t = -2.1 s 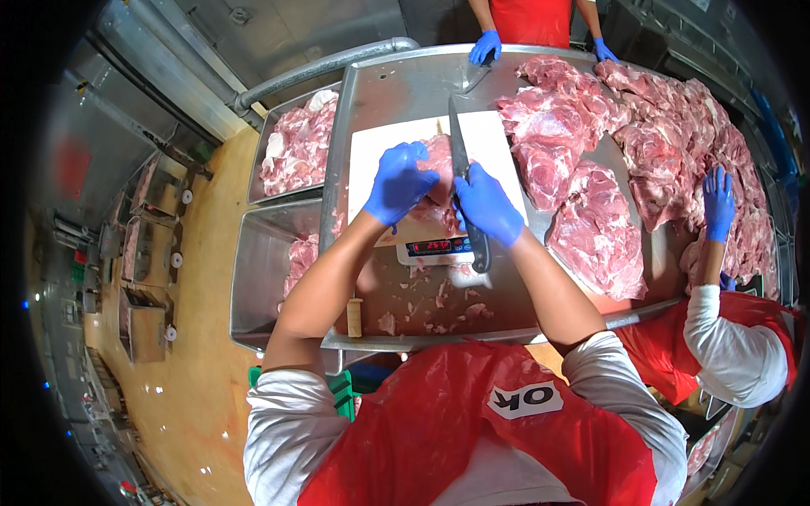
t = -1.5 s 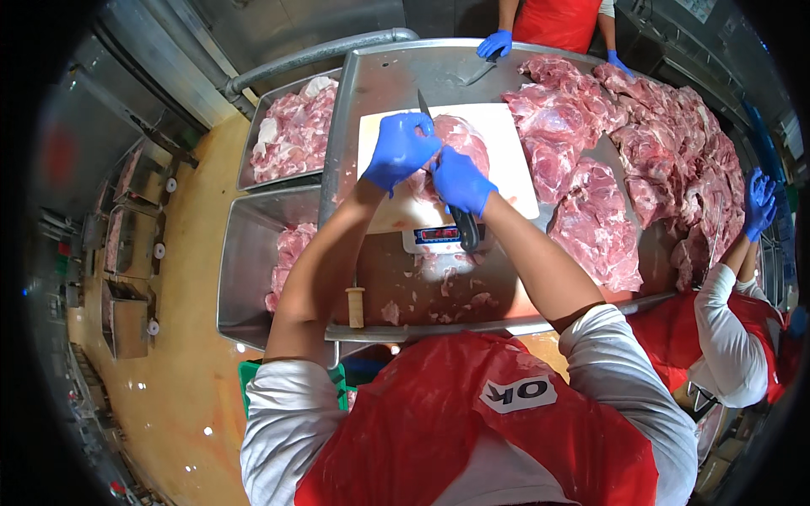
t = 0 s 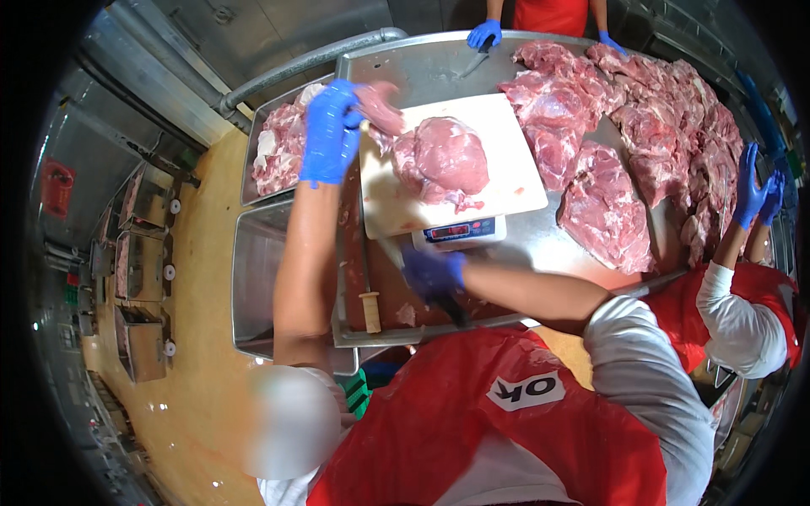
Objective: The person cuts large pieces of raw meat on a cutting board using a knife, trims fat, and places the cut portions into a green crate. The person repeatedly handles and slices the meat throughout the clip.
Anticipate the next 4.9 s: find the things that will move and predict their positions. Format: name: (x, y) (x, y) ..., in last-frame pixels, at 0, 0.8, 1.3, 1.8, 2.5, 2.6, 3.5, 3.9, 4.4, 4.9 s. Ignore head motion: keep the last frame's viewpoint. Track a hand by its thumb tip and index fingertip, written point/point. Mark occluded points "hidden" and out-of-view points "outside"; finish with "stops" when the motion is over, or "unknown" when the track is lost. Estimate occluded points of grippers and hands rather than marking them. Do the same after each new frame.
black-handled butcher knife: (419, 273) (498, 153) (546, 156) (566, 154) (552, 150) (546, 144) (515, 146) (451, 196) (444, 182) (546, 192)
large rounded cut of raw meat: (440, 161) (440, 161) (440, 161) (440, 161) (480, 154) (480, 152) (442, 146) (458, 154) stops
small scrap of fatty meat: hidden hidden hidden hidden hidden hidden hidden (439, 184) (326, 104) hidden
left hand: (355, 89)/(349, 97) (391, 139)/(379, 132) (396, 138)/(381, 132) (390, 146)/(374, 140) (440, 173)/(410, 145) (441, 175)/(419, 142) (433, 195)/(426, 179) (436, 187)/(430, 187) (308, 94)/(316, 86) (392, 118)/(394, 111)
right hand: (408, 279)/(413, 274) (494, 152)/(497, 150) (540, 153)/(534, 154) (563, 146)/(553, 143) (548, 138)/(536, 140) (545, 136)/(533, 139) (511, 149)/(514, 151) (453, 204)/(459, 204) (441, 194)/(441, 203) (541, 189)/(532, 191)

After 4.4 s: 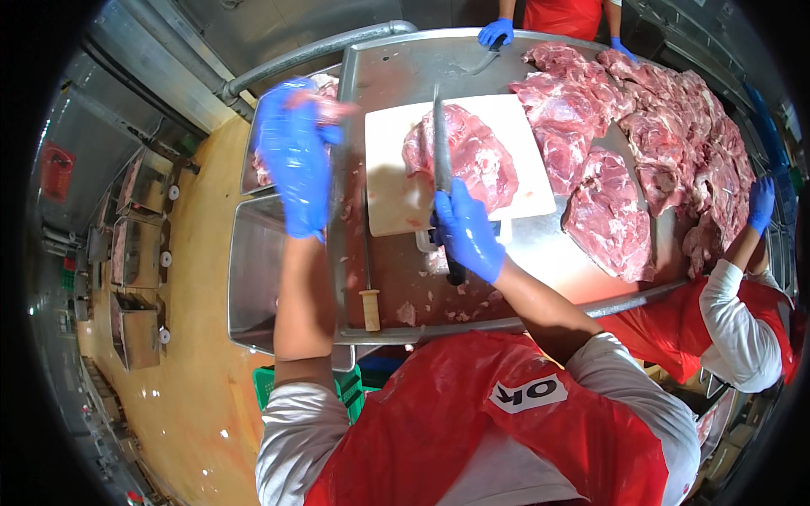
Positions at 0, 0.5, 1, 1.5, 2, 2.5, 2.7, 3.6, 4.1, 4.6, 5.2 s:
black-handled butcher knife: (444, 186) (547, 196) (514, 170) (507, 123) (503, 142) (460, 159) (452, 149) (414, 167) (392, 225) (534, 176) (516, 181)
large rounded cut of raw meat: (462, 158) (462, 158) (460, 166) (451, 153) (456, 153) (454, 150) (458, 149) (444, 156) (444, 156) (444, 156) (454, 164)
pale pink slice of meat trimming: hidden hidden hidden hidden hidden hidden hidden (395, 154) (401, 59) (246, 92) hidden
left hand: (303, 96)/(312, 87) (390, 118)/(391, 111) (424, 144)/(433, 143) (440, 157)/(413, 127) (451, 147)/(456, 129) (426, 142)/(422, 126) (432, 139)/(421, 133) (412, 119)/(397, 121) (376, 45)/(387, 38) (240, 86)/(241, 94) (395, 135)/(387, 130)
right hand: (441, 199)/(441, 207) (541, 192)/(532, 194) (513, 160)/(503, 161) (498, 118)/(488, 126) (500, 137)/(491, 142) (456, 155)/(452, 164) (447, 147)/(442, 158) (405, 170)/(399, 184) (387, 223)/(394, 228) (532, 167)/(523, 171) (515, 172)/(503, 174)

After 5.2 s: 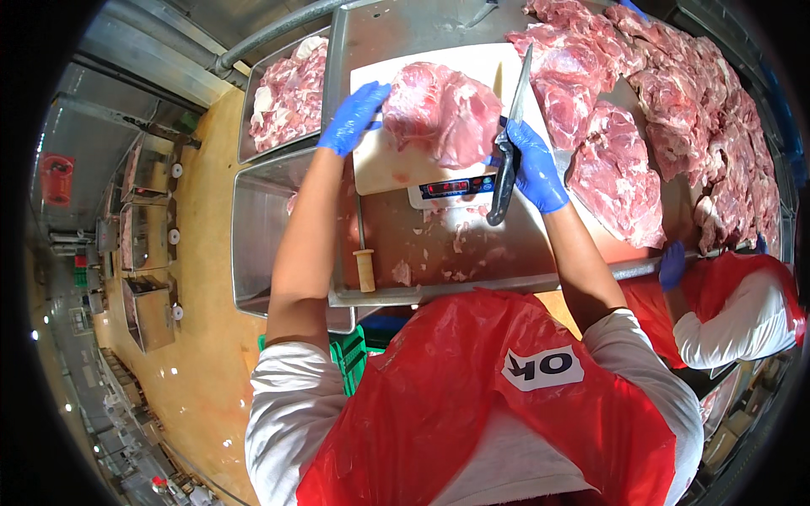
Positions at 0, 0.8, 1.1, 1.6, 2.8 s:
black-handled butcher knife: (513, 133) (387, 177) (328, 186) (599, 244) (656, 241)
large rounded cut of raw meat: (442, 114) (338, 216) (240, 257) hidden hidden
large flat slab of raw meat: (616, 176) (616, 176) (616, 176) (616, 176) (643, 180)
left hand: (383, 88)/(378, 85) (321, 210)/(314, 187) (207, 297)/(205, 296) (525, 254)/(530, 221) (621, 142)/(624, 121)
right hand: (511, 124)/(499, 126) (385, 186)/(376, 177) (326, 194)/(320, 195) (597, 247)/(588, 249) (656, 237)/(655, 230)

